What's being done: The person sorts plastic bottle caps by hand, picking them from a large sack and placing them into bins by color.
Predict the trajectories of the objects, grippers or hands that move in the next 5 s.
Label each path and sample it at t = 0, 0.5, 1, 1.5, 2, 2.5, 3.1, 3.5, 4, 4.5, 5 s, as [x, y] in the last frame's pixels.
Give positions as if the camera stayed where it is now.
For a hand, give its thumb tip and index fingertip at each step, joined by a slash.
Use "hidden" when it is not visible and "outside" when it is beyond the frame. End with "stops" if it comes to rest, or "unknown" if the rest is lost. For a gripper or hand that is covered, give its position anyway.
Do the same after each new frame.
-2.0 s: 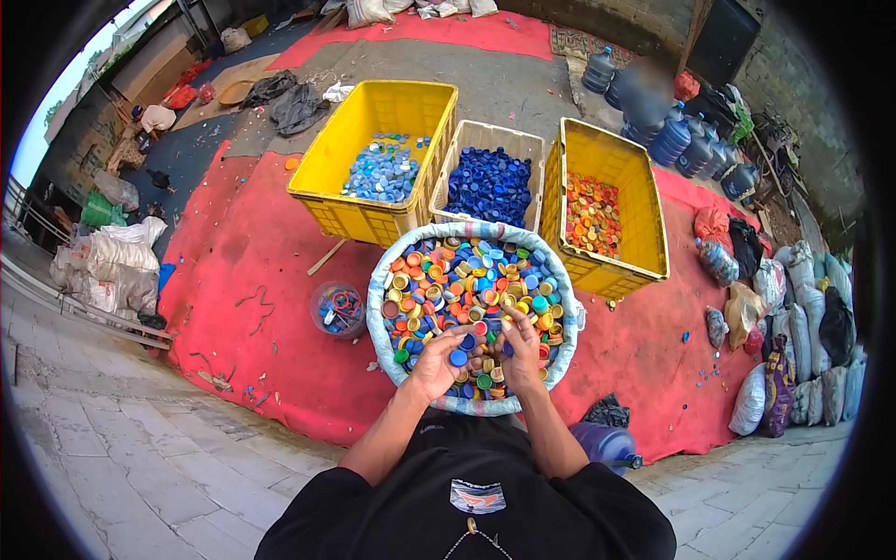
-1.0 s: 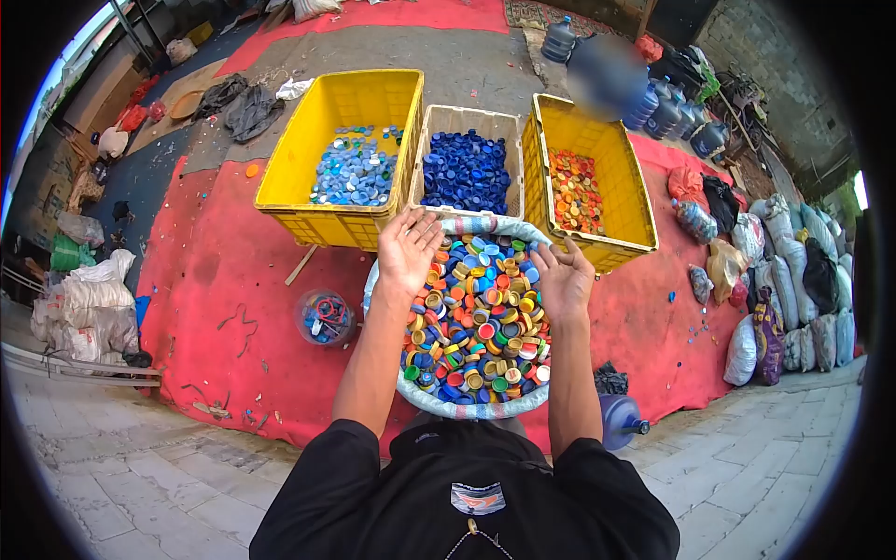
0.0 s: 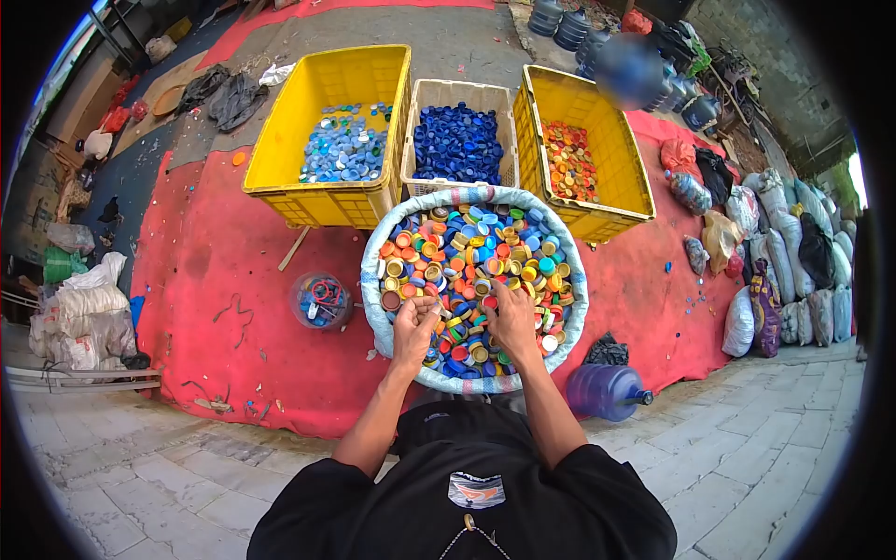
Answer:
bunch of orange bottle caps: hidden hidden hidden hidden hidden hidden hidden hidden [459, 265] [450, 313] [418, 338]
bunch of orange bottle caps: hidden hidden hidden hidden hidden hidden hidden [521, 297] [544, 327] hidden hidden
left hand: [439, 306]/[435, 302] [467, 305]/[457, 291] [474, 300]/[465, 273] [473, 297]/[462, 280] [472, 297]/[465, 288] [417, 321]/[423, 322] [439, 316]/[434, 322] [467, 275]/[448, 260] [470, 268]/[454, 257] [442, 285]/[447, 286] [409, 321]/[416, 317]
right hand: [486, 309]/[494, 282] [501, 310]/[502, 287] [534, 317]/[524, 300] [540, 318]/[531, 306] [525, 317]/[517, 305] [479, 283]/[482, 270] [472, 274]/[474, 260] [530, 284]/[513, 277] [546, 300]/[539, 311] [507, 286]/[510, 288] [451, 259]/[444, 242]

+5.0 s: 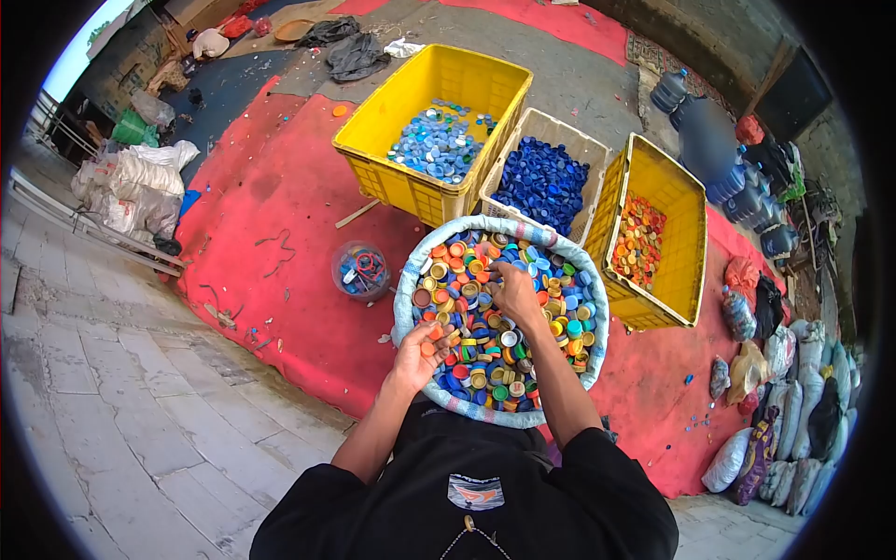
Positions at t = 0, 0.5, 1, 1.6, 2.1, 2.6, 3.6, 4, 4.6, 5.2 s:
bunch of orange bottle caps: [431, 342] [428, 341] [473, 329] [571, 353] hidden hidden hidden hidden hidden hidden
bunch of orange bottle caps: hidden hidden [525, 294] [593, 376] hidden hidden hidden hidden hidden hidden
bunch of gold bottle caps: hidden hidden hidden hidden hidden hidden hidden hidden [551, 294] [470, 322]
bunch of gold bottle caps: hidden hidden hidden hidden hidden hidden hidden [572, 381] [576, 383] [556, 372]
left hand: [430, 323]/[438, 323] [426, 322]/[436, 323] [472, 310]/[486, 310] [569, 327]/[583, 337] [658, 212]/[653, 230] [482, 298]/[488, 294] [499, 323]/[495, 315] [552, 307]/[555, 292] [559, 306]/[555, 295] [469, 295]/[481, 292]
right hand: [492, 285]/[492, 267] [488, 283]/[485, 269] [525, 298]/[530, 284] [615, 370]/[606, 358] [708, 304]/[701, 286] [554, 344]/[567, 327] [538, 344]/[568, 327] [567, 379]/[573, 368] [575, 380]/[576, 369] [567, 362]/[561, 350]

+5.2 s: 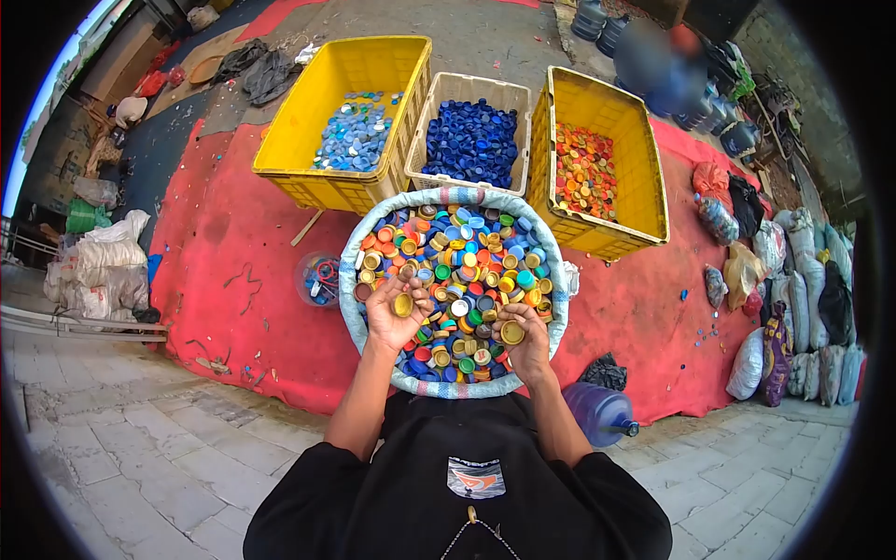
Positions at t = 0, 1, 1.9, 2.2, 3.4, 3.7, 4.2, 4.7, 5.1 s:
bunch of gold bottle caps: [403, 304] hidden hidden hidden [421, 327] [428, 295] [435, 330] [458, 335] [453, 319]
bunch of gold bottle caps: [511, 330] hidden [404, 292] [456, 317] [486, 331] [495, 333] [498, 327] [481, 311] [479, 312]
left hand: [394, 277]/[406, 270] [354, 298]/[357, 310] [362, 310]/[356, 306] [374, 330]/[371, 312] [429, 302]/[432, 295] [432, 298]/[431, 286] [434, 292]/[444, 306] [461, 302]/[477, 303] [475, 316]/[471, 307]
right hand: [519, 317]/[510, 306] [404, 305]/[406, 286] [402, 295]/[416, 267] [470, 298]/[447, 286] [489, 310]/[478, 308] [498, 311]/[486, 307] [504, 304]/[486, 289] [470, 319]/[481, 282] [471, 327]/[476, 296]

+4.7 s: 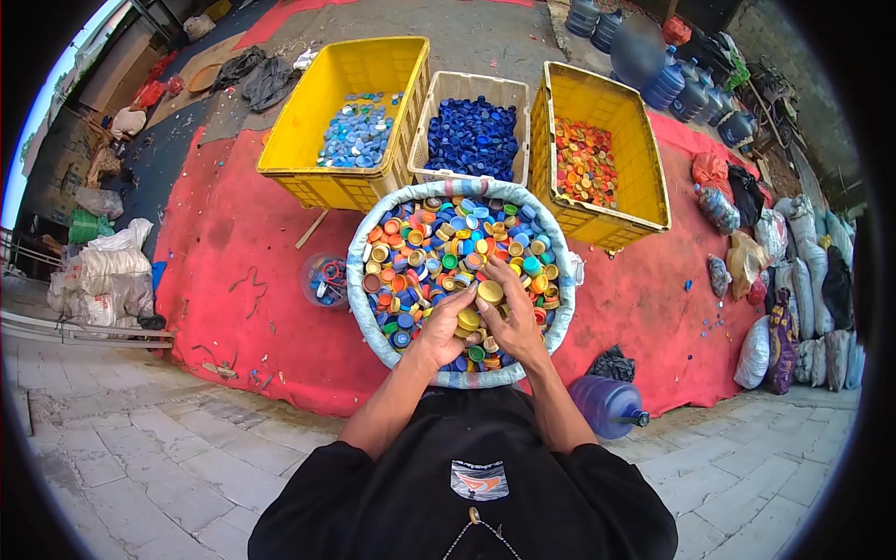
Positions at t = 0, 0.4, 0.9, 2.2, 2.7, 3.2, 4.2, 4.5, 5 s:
bunch of gold bottle caps: [468, 319] [463, 303] [462, 300] [504, 296] [594, 202] hidden hidden hidden hidden
bunch of gold bottle caps: [490, 293] [488, 295] [489, 298] [557, 305] [626, 225] hidden hidden hidden hidden
left hand: [470, 285]/[485, 287] [485, 298]/[479, 292] [490, 302]/[477, 286] [502, 274]/[519, 277] [582, 172]/[601, 191] [438, 229]/[446, 226] [381, 277]/[381, 275] [406, 288]/[405, 286] [440, 283]/[435, 281]
right hand: [480, 301]/[489, 264] [481, 310]/[484, 279] [484, 316]/[490, 283] [571, 329]/[560, 281] [627, 240]/[627, 214] [550, 279]/[554, 259] [505, 279]/[508, 260] [479, 276]/[499, 269] [478, 278]/[499, 272]

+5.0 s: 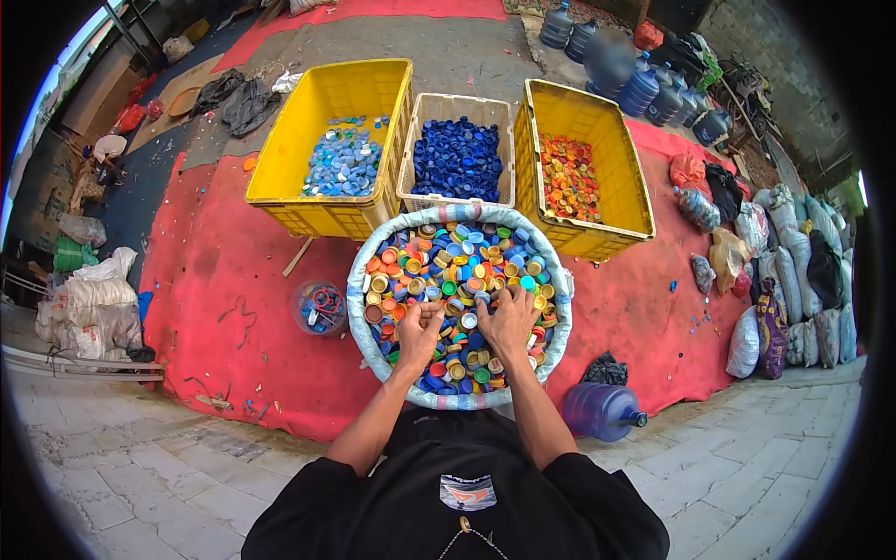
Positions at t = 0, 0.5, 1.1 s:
left hand: [443, 311]/[439, 309] [454, 303]/[447, 296] [488, 292]/[470, 280]
right hand: [480, 303]/[499, 296] [484, 303]/[503, 295] [551, 348]/[548, 342]

